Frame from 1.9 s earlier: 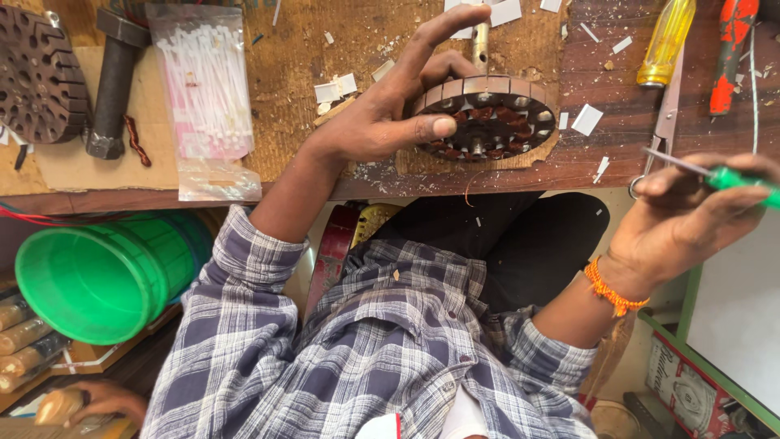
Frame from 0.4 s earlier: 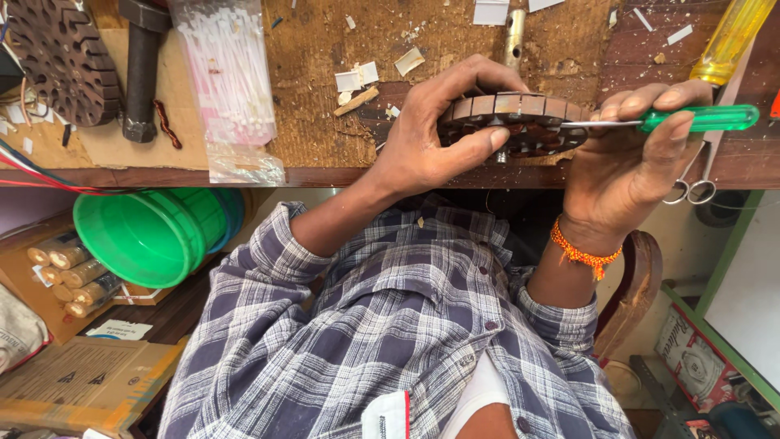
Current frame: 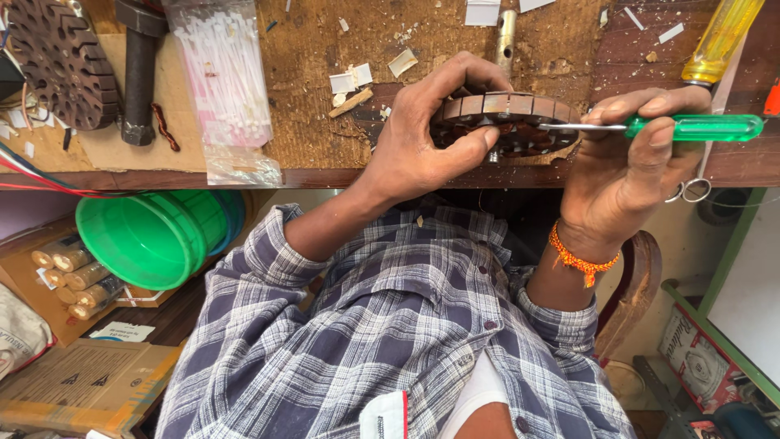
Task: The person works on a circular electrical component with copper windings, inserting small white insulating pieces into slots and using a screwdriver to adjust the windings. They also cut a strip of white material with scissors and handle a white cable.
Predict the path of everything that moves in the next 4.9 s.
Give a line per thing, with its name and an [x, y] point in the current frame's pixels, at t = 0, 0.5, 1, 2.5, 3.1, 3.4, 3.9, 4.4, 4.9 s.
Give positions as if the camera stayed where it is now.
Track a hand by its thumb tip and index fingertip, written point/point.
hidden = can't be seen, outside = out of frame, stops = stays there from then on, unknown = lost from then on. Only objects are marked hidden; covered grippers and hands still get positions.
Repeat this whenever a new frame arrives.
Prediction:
small green-handled screwdriver: [658, 127] [635, 159] [627, 165] [670, 183] [700, 209] [675, 210] [576, 119] [609, 110] [639, 96]
left hand: [487, 138]/[495, 96] [490, 138]/[498, 96] [492, 135]/[502, 87] [519, 143]/[519, 68] [491, 155]/[489, 136] [500, 150]/[486, 136] [492, 150]/[472, 141] [470, 150]/[464, 106] [475, 125]/[494, 81]
right hand: [660, 129]/[648, 119] [610, 173]/[628, 135] [586, 158]/[621, 136] [664, 189]/[648, 156] [724, 228]/[692, 186] [677, 218]/[667, 167] [535, 111]/[557, 76] [572, 112]/[585, 68] [625, 103]/[662, 62]

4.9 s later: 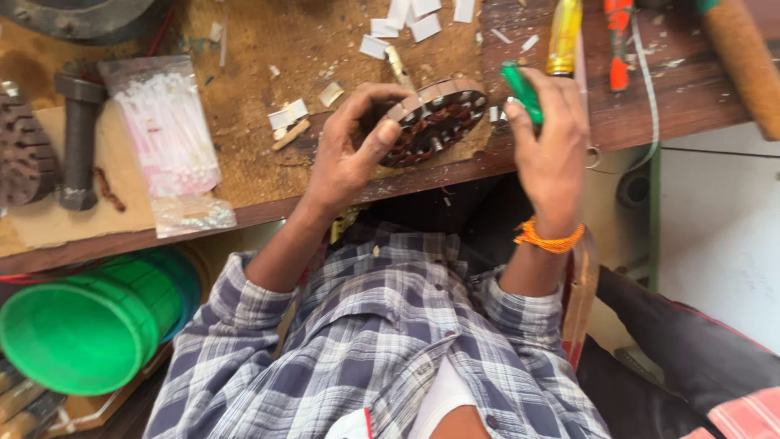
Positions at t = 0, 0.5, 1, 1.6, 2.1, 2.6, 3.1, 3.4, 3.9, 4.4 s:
round stator with copper windings: [433, 122] [387, 134] stops
small green-handled screwdriver: [522, 94] [464, 81] stops
long thin white strip: [653, 110] [653, 110] [653, 110] [653, 110] [592, 203] [483, 145] [601, 209] [572, 198] [582, 316] [544, 285]
left hand: [399, 127]/[409, 96] [267, 108]/[232, 87] [371, 222]/[377, 210] [428, 257]/[443, 237] [504, 261]/[504, 269] [425, 209]/[434, 222] [429, 263]/[421, 261] [409, 271]/[410, 269] [414, 274]/[416, 268] [430, 267]/[425, 255]
right hand: [515, 102]/[530, 68] [571, 208]/[565, 197] [617, 222]/[605, 206] [518, 194]/[506, 176] [614, 240]/[615, 219] [438, 260]/[430, 235] [509, 271]/[505, 253] [471, 278]/[466, 267] [562, 296]/[565, 287] [433, 259]/[439, 246]

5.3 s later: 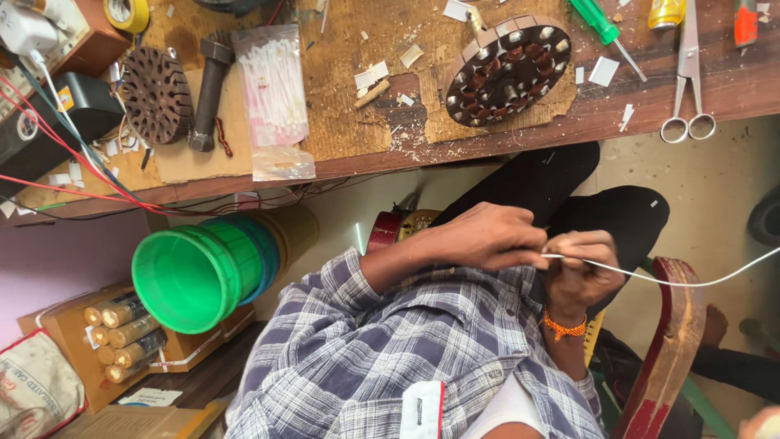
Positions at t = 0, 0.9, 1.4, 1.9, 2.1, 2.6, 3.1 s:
round stator with copper windings: [508, 73] [521, 62] [506, 69] [494, 90] stops
long thin white strip: [689, 284] [741, 236] [674, 212] [768, 208] outside [660, 256] outside
left hand: [539, 272]/[524, 251] [490, 90]/[502, 62] [465, 83]/[481, 54] [529, 39]/[530, 26] [544, 38]/[539, 22] [440, 74]/[444, 49] [495, 237]/[494, 213]
right hand: [568, 257]/[567, 250] [701, 213]/[692, 208] [672, 203]/[676, 190] [562, 194]/[549, 186] [556, 195]/[546, 188] [618, 227]/[601, 218] outside

